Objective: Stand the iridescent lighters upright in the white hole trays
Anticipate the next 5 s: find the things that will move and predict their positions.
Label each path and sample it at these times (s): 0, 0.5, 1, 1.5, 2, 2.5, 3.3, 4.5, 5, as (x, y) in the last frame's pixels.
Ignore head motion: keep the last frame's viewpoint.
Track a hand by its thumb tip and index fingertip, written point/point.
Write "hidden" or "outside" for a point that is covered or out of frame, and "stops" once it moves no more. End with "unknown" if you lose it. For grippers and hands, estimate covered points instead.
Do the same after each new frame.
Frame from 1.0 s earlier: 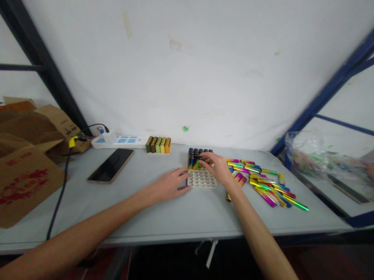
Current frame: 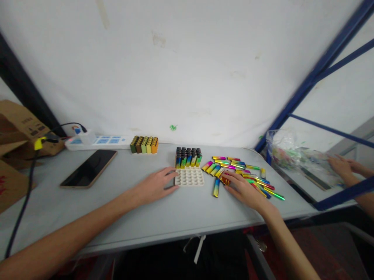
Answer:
red-gold iridescent lighter: (226, 180) (223, 178) (223, 171) (224, 161) (196, 163) (191, 162) stops
right hand: (227, 186)/(221, 176) (234, 182)/(220, 173) (222, 174)/(219, 172) (222, 161)/(221, 162) (192, 165)/(193, 161) (190, 163)/(192, 160) (193, 162)/(193, 157) (187, 160)/(191, 160) (187, 161)/(191, 159)

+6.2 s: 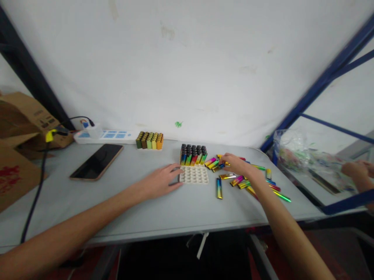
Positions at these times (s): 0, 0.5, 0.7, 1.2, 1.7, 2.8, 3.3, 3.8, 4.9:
blue-gold iridescent lighter: (220, 165) (217, 160) (209, 159) (200, 160) stops
right hand: (225, 169)/(220, 166) (219, 162)/(218, 160) (211, 160)/(210, 158) (201, 160)/(201, 157) (201, 159)/(202, 156) (220, 150)/(222, 156) (215, 163)/(215, 163) (215, 158)/(216, 159) (214, 160)/(214, 158)

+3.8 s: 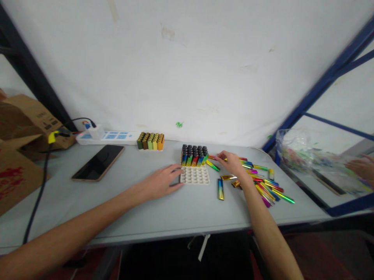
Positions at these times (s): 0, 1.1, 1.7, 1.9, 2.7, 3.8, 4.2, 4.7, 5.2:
green-gold iridescent lighter: (213, 166) (216, 159) (207, 162) stops
right hand: (216, 159)/(217, 159) (215, 161)/(216, 159) (206, 165)/(208, 160) (205, 164)/(209, 160) (212, 158)/(209, 153) (208, 162)/(205, 158) (232, 152)/(230, 150) (222, 160)/(222, 155) (224, 161)/(224, 159)

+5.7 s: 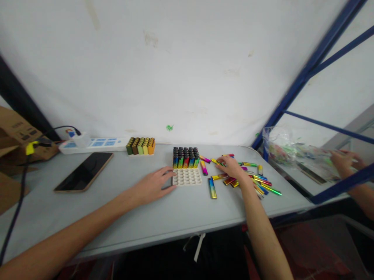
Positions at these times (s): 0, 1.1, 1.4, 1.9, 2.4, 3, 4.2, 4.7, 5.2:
white hole tray: (187, 177) (187, 177) (187, 177) (187, 177) (187, 177) (187, 177) (185, 168) (186, 176) (188, 177)
green-gold iridescent lighter: (217, 162) (199, 155) (179, 163) (170, 166) (169, 166) stops
gold-green iridescent lighter: hidden hidden hidden hidden hidden hidden hidden (191, 166) (181, 164)
left hand: (175, 185)/(177, 177) (175, 186)/(177, 177) (175, 186)/(177, 177) (175, 186)/(174, 183) (176, 186)/(176, 186) (175, 186)/(176, 183) (176, 176)/(173, 175) (179, 186)/(175, 187) (179, 185)/(174, 187)
right hand: (217, 165)/(217, 162) (205, 156)/(199, 151) (187, 165)/(188, 160) (180, 165)/(178, 160) (179, 164)/(175, 161) (210, 164)/(209, 163) (200, 171)/(196, 163) (192, 170)/(188, 165) (179, 169)/(179, 166)

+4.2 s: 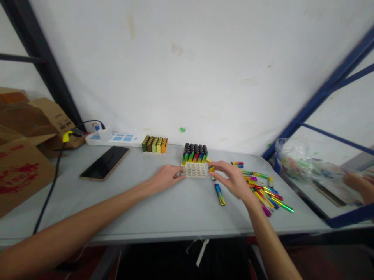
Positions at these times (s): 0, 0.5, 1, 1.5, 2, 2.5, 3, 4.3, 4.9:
white hole tray: (196, 170) (196, 178) stops
gold-green iridescent lighter: hidden (202, 169) (191, 165) stops
magenta-gold iridescent lighter: (214, 164) (214, 164) (214, 164) (214, 164) (213, 163) (222, 159) (206, 165) (199, 166) (198, 165)
left hand: (185, 176)/(183, 176) (188, 187)/(184, 187) stops
right hand: (211, 174)/(208, 167) (202, 173)/(198, 167) (189, 170)/(190, 168) (189, 170)/(193, 172) (212, 162)/(212, 162) (220, 158)/(222, 158) (202, 165)/(203, 168) (192, 167)/(202, 170) (215, 166)/(218, 166)

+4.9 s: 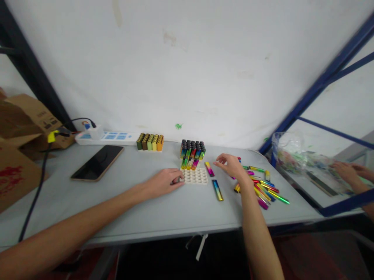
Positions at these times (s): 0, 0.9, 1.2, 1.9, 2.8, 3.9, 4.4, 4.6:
magenta-gold iridescent lighter: (209, 169) (203, 164) (202, 163) (198, 161) stops
right hand: (212, 162)/(215, 161) (200, 168)/(201, 162) (200, 165)/(201, 162) (192, 162)/(203, 168) (193, 163)/(203, 168) (222, 158)/(227, 155) (216, 157)/(221, 156) (215, 156)/(219, 152)

